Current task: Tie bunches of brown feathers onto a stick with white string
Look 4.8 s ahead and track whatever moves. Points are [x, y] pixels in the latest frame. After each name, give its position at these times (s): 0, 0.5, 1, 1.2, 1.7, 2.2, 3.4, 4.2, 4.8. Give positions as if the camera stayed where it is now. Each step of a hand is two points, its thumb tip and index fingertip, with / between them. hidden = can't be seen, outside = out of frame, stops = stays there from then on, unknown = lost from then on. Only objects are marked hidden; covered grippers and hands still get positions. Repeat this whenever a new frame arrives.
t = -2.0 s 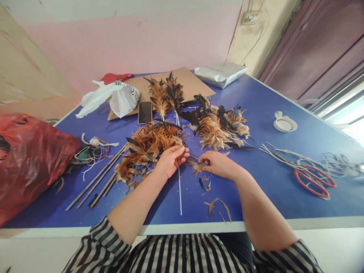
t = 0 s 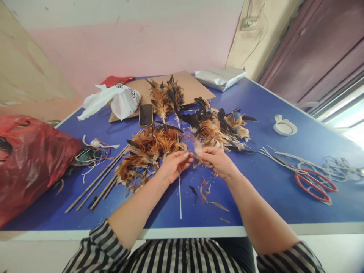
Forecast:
small bunch of brown feathers: [183, 147] [187, 149] [188, 151] [183, 145] [178, 144] [175, 143] [191, 159] [185, 148] [188, 151]
left hand: [189, 155]/[188, 155] [191, 157]/[189, 156] [196, 162]/[193, 161] [188, 153]/[186, 153] [183, 151]/[182, 151] [182, 149]/[181, 150] [192, 165]/[192, 166] [188, 156]/[186, 158] [191, 160]/[188, 160]
right hand: [199, 154]/[200, 157] [195, 156]/[192, 156] [194, 155]/[194, 157] [197, 155]/[197, 158] [180, 182]/[189, 175] [183, 173]/[179, 169] [204, 157]/[202, 159] [192, 157]/[189, 153] [196, 153]/[197, 155]

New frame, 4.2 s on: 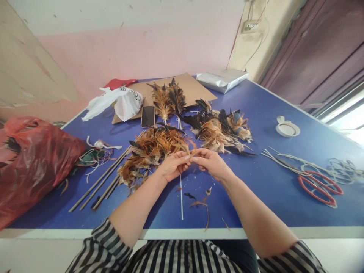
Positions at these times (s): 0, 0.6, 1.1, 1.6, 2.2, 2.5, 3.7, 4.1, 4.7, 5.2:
small bunch of brown feathers: [187, 149] [189, 152] [192, 151] [191, 151] [187, 149] [184, 147] [186, 146] [186, 146] [193, 158] [184, 146]
left hand: [190, 157]/[188, 159] [193, 161]/[189, 161] [194, 162]/[193, 162] [194, 162]/[194, 162] [191, 158]/[189, 158] [189, 156]/[189, 156] [190, 156]/[189, 157] [189, 155]/[188, 157] [194, 164]/[193, 165] [188, 157]/[188, 155]
right hand: [193, 158]/[191, 154] [198, 154]/[198, 156] [196, 157]/[195, 159] [194, 157]/[194, 159] [193, 158]/[194, 160] [196, 156]/[198, 159] [196, 156]/[199, 159] [197, 161]/[199, 163] [199, 155]/[202, 159] [221, 137]/[202, 142]

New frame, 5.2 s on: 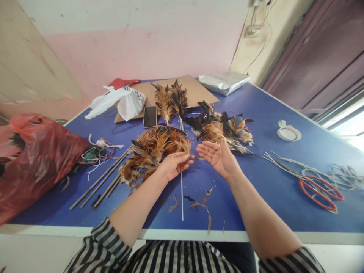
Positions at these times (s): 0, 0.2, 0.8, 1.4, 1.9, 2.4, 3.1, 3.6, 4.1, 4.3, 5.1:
small bunch of brown feathers: [185, 147] [186, 149] [189, 152] [183, 146] [185, 148] [184, 147] [182, 149] [185, 151] [185, 149] [187, 149] [193, 150]
left hand: [190, 158]/[190, 156] [191, 160]/[193, 159] [194, 162]/[193, 160] [187, 153]/[191, 150] [191, 157]/[194, 158] [192, 155]/[194, 155] [188, 155]/[190, 155] [192, 158]/[194, 157] [193, 157]/[197, 156] [193, 157]/[197, 155] [195, 160]/[197, 163]
right hand: [223, 139]/[204, 144] [213, 150]/[203, 141] [203, 160]/[193, 147] [197, 154]/[194, 157] [193, 158]/[194, 162] [192, 157]/[193, 162] [191, 164]/[193, 160] [194, 161]/[197, 163] [194, 160]/[195, 167] [195, 159]/[196, 164] [195, 162]/[194, 155]

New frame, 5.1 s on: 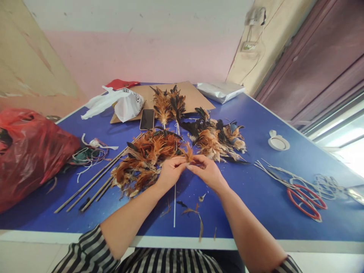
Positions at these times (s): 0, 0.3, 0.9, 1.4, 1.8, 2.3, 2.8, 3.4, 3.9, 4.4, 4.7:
small bunch of brown feathers: [188, 155] [196, 160] [175, 147] [177, 147] [177, 148] [177, 148] [177, 148] [178, 148] [200, 137] [200, 139] [201, 141]
left hand: [190, 165]/[191, 169] [191, 167]/[191, 169] [182, 156]/[183, 156] [182, 157]/[184, 157] [182, 157]/[184, 158] [183, 158]/[183, 158] [182, 157]/[184, 158] [184, 157]/[185, 157] [205, 146]/[206, 145] [205, 144]/[206, 145] [206, 150]/[206, 151]
right hand: [189, 167]/[189, 160] [210, 153]/[208, 154] [225, 151]/[224, 149] [209, 145]/[211, 146] [209, 156]/[206, 154] [227, 147]/[225, 147] [215, 141]/[215, 142] [222, 145]/[221, 144] [217, 145]/[216, 143] [226, 139]/[230, 141] [224, 144]/[226, 147]

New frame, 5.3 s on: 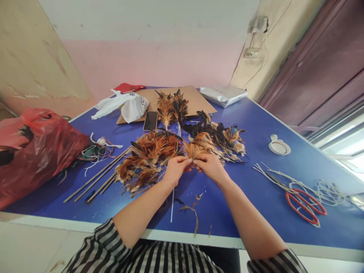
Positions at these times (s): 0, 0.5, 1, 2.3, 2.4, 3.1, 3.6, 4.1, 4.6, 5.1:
small bunch of brown feathers: [191, 152] [188, 153] [190, 154] [197, 157] [197, 158] [190, 154] stops
left hand: [194, 160]/[192, 161] [192, 162]/[191, 162] [193, 163]/[192, 164] [196, 169]/[197, 169] [197, 171]/[197, 171] [192, 166]/[195, 165] [196, 168]/[197, 168] stops
right hand: [195, 162]/[194, 165] [194, 165]/[192, 165] [195, 163]/[197, 166] [196, 165]/[194, 165] [195, 165]/[194, 165] [193, 168]/[195, 158] [198, 162]/[198, 164] [197, 163]/[198, 165] [195, 164]/[195, 164] [193, 170]/[196, 166]

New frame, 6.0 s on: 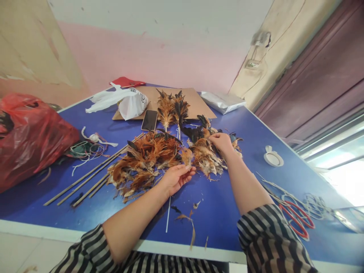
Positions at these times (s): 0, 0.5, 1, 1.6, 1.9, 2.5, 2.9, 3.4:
right hand: [210, 139]/[210, 140] [213, 146]/[214, 147] [197, 163]/[198, 164] [198, 163]/[198, 165] [196, 166]/[195, 164] [196, 165]/[195, 165] [214, 147]/[214, 148] [215, 146]/[217, 146]

